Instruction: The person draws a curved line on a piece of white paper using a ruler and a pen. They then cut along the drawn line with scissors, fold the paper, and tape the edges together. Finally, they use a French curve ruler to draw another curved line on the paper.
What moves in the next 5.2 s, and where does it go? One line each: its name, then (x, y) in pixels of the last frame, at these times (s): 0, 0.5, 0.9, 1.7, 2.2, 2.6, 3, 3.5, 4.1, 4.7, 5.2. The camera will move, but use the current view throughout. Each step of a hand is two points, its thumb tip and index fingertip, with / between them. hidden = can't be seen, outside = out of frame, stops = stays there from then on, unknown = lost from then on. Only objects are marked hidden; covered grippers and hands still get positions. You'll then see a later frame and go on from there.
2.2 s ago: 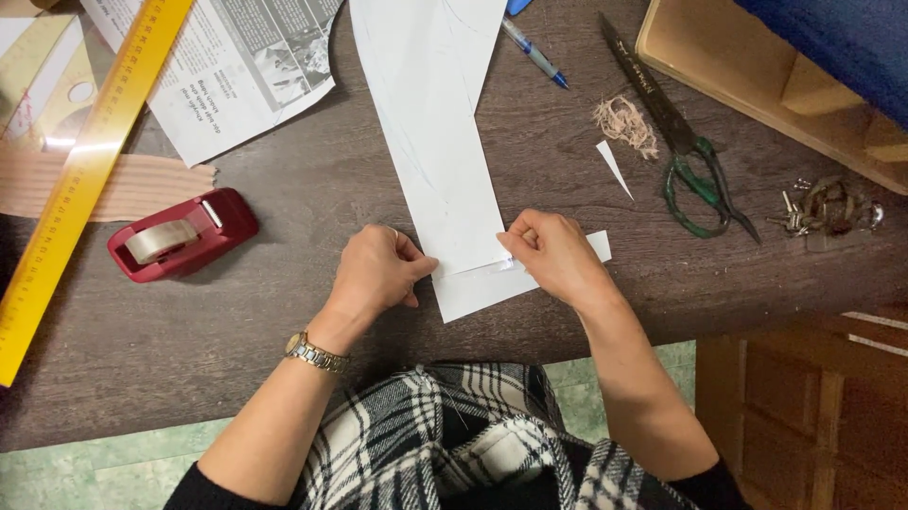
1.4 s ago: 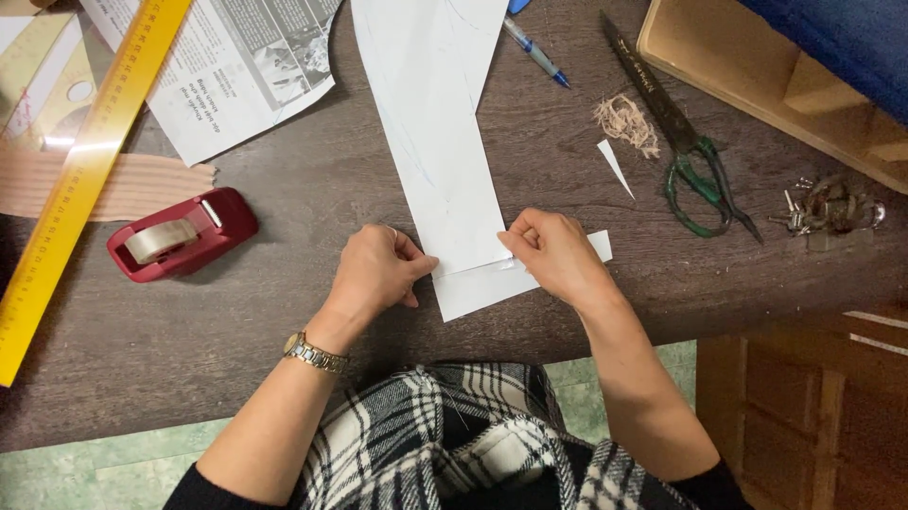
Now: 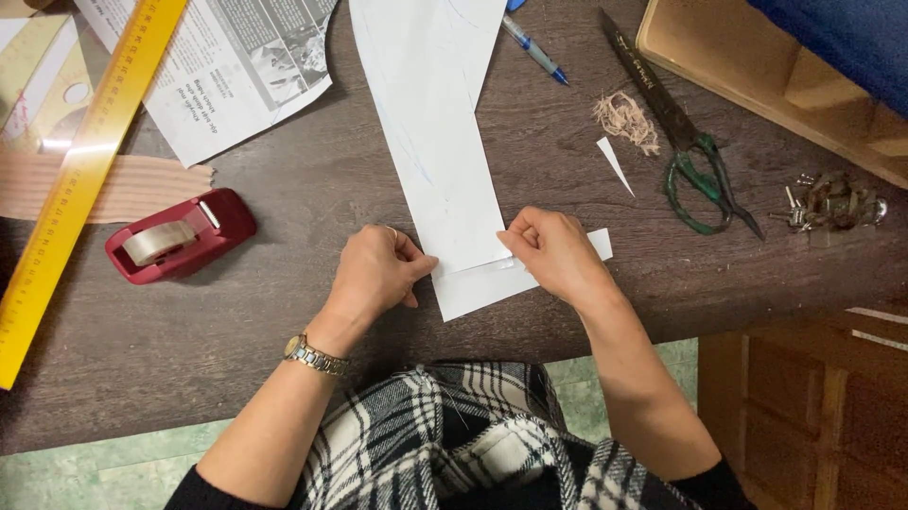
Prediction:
left hand: (424, 269)/(422, 272) (425, 267)/(422, 270) (425, 268)/(423, 272) (425, 267)/(422, 274) (426, 267)/(423, 274) (427, 269)/(424, 276) (426, 270)/(424, 276) (427, 268)/(424, 274) (428, 268)/(423, 262) (463, 286)/(504, 257) (426, 306)/(448, 276)

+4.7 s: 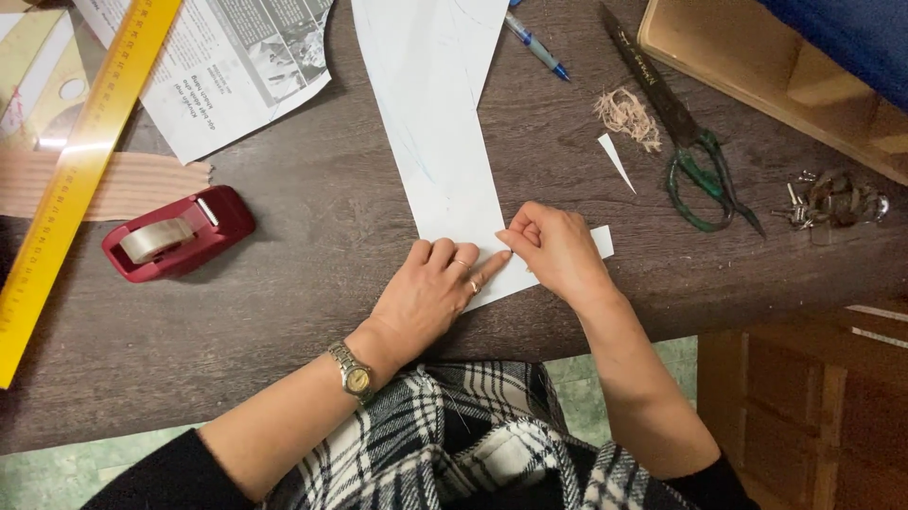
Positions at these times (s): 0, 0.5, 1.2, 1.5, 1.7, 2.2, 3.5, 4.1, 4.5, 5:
white paper pattern piece: (437, 135) (437, 130) (435, 105) (434, 85) (434, 85) (434, 85) (433, 166) (378, 210) stops
blue ballpoint pen: (536, 47) (536, 47) (536, 47) (536, 47) (536, 47) (538, 44) (684, 105) (529, 174) (501, 191) (502, 193)
red tape dispenser: (177, 234) (177, 234) (177, 234) (177, 234) (177, 234) (177, 234) (177, 234) (177, 234) (177, 234) (203, 212)
left hand: (462, 285)/(504, 255) (426, 305)/(447, 275) (415, 308)/(438, 284) (392, 289)/(426, 267) (378, 253)/(378, 214) (385, 222)/(382, 193) (371, 159)/(382, 142) (141, 162)/(115, 112) (105, 174)/(28, 125) (228, 254)/(184, 187)
right hand: (506, 237)/(515, 241) (507, 236)/(515, 240) (515, 253)/(531, 242) (571, 216)/(574, 221) (604, 207)/(607, 204) (552, 78)/(550, 44) (636, 80)/(630, 58) (499, 170)/(484, 146) (479, 187)/(460, 163) (479, 183)/(463, 166)

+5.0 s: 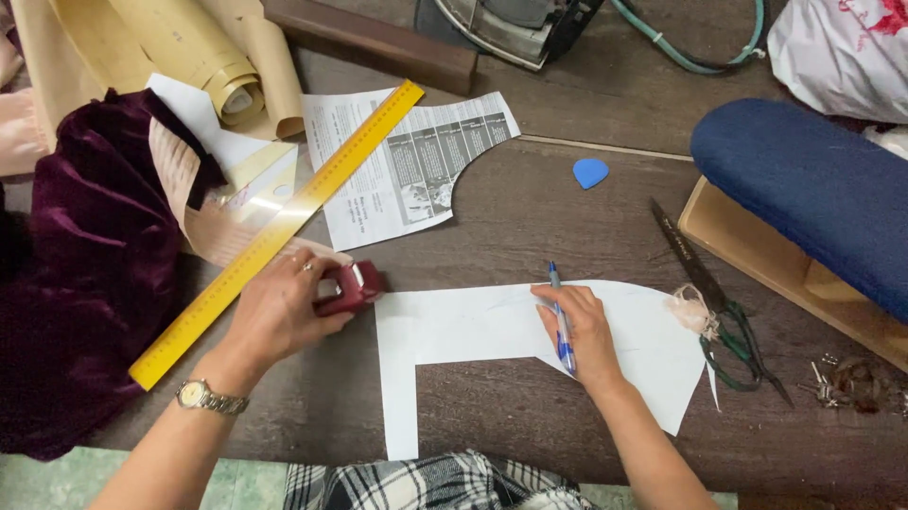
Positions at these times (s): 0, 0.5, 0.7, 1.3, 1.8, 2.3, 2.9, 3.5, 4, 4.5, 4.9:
blue ballpoint pen: (560, 319) (559, 302) (560, 300) (564, 302) (539, 315) (554, 328) (555, 295) (497, 330) (624, 340) (524, 371) (629, 358)
red tape dispenser: (343, 289) (411, 167) (408, 166) stops
long yellow straight ruler: (281, 229) (281, 229) (281, 229) (259, 226) (247, 206) (415, 311) (428, 309) (369, 227) (513, 227) (388, 351) (322, 361)
left hand: (347, 322)/(334, 268) (412, 194)/(403, 150) (412, 187)/(383, 126) (253, 228)/(242, 230) (258, 239)/(273, 258) (416, 386)/(390, 398) (402, 339)/(381, 309) (430, 298)/(432, 283) (451, 301)/(447, 276) (438, 369)/(466, 337) (385, 375)/(394, 333)
right hand: (542, 308)/(533, 293) (539, 287)/(531, 281) (539, 287)/(532, 281) (543, 286)/(536, 284) (509, 307)/(511, 284) (531, 341)/(524, 304) (522, 302)/(525, 275) (472, 337)/(481, 292) (595, 338)/(613, 304) (492, 390)/(497, 348) (601, 337)/(600, 315)

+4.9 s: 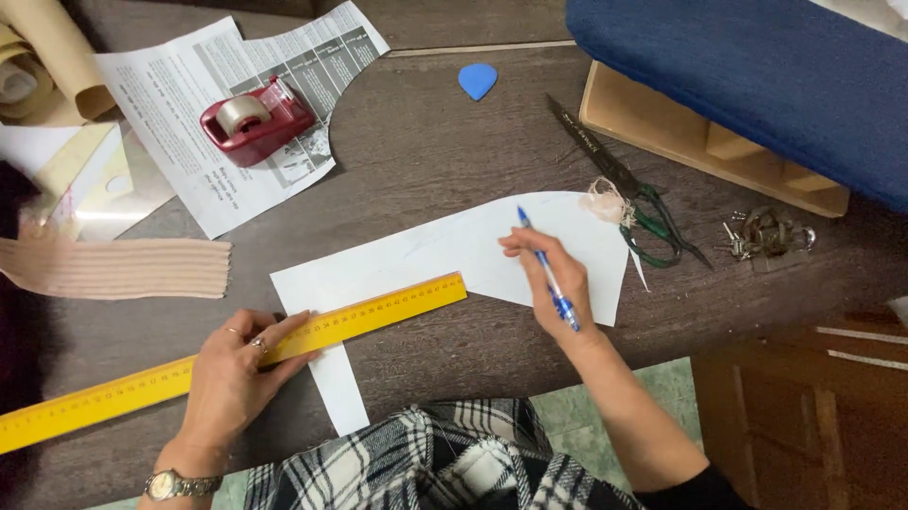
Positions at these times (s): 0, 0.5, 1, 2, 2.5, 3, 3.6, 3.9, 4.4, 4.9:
blue ballpoint pen: (548, 269) (528, 294) (530, 293) (503, 216) (450, 208) (299, 101) (250, 112) (346, 53) (396, 40) (484, 107)
red tape dispenser: (257, 123) (257, 123) (257, 123) (257, 123) (257, 123) (257, 123) (259, 130) (344, 77) (390, 59) (395, 64)
long yellow straight ruler: (227, 364) (222, 371) (227, 362) (181, 284) (241, 241) stops
translucent French curve ruler: (99, 181) (99, 181) (99, 181) (99, 181) (99, 181) (128, 178) (141, 177) (154, 174) (45, 29) (216, 69)
printed paper cutout: (234, 119) (234, 119) (234, 119) (234, 119) (234, 119) (234, 119) (234, 119) (276, 114) (295, 127) (295, 127)
left hand: (311, 356)/(306, 311) (297, 359)/(291, 316) (305, 356)/(301, 312) (312, 267)/(304, 225) (166, 203)/(167, 184) (162, 179)/(119, 140) (157, 169)/(116, 131) (147, 155)/(125, 130) outside outside
right hand: (520, 255)/(514, 233) (504, 284)/(498, 255) (506, 283)/(495, 257) (478, 206)/(467, 182) (425, 207)/(412, 184) (290, 157)/(253, 81) (267, 162)/(216, 110) (343, 111)/(313, 49) (378, 86)/(365, 24) (463, 89)/(447, 87)

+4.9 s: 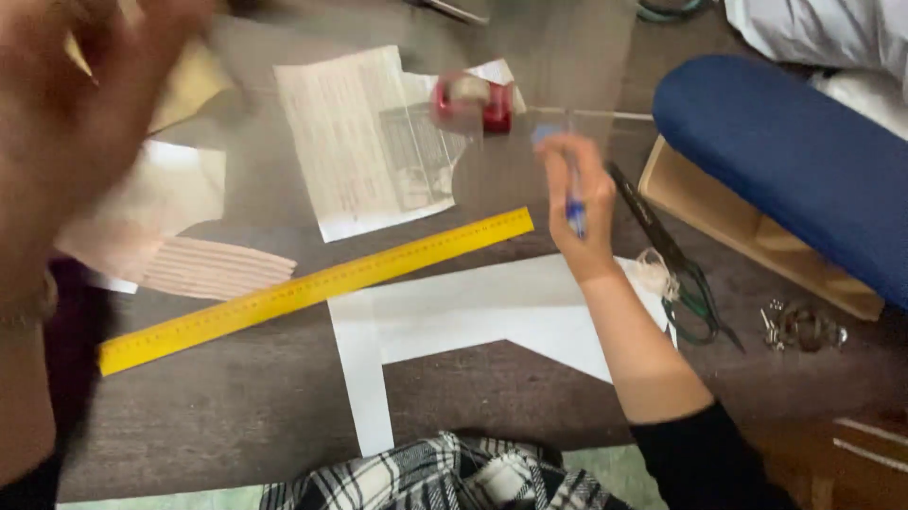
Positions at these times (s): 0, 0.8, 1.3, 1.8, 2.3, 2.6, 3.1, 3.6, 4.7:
blue ballpoint pen: (573, 177) (544, 275) (549, 290) (541, 321) stops
translucent French curve ruler: (340, 113) (317, 364) (322, 359) (336, 343) stops
left hand: (192, 1)/(113, 83) (341, 321)/(358, 290) (351, 310)/(371, 276) (370, 301)/(377, 259) (346, 385)/(326, 339) stops
right hand: (558, 159)/(540, 152) (523, 268)/(519, 259) (529, 282)/(521, 274) (519, 314)/(508, 298) stops

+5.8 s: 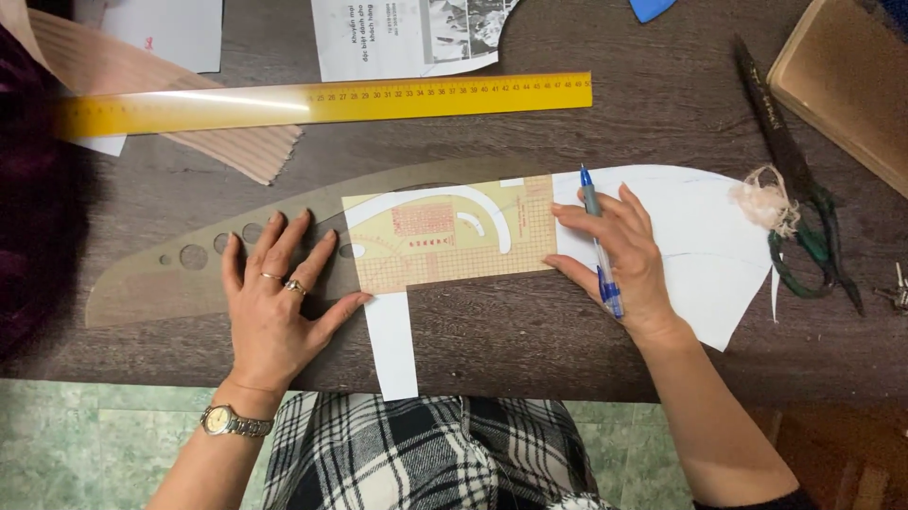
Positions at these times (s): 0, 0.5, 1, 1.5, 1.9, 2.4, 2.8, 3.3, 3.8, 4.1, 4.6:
right hand: (545, 259)/(564, 217) (545, 260)/(565, 219) (547, 260)/(565, 217) (546, 259)/(565, 216) (563, 235)/(564, 217) stops

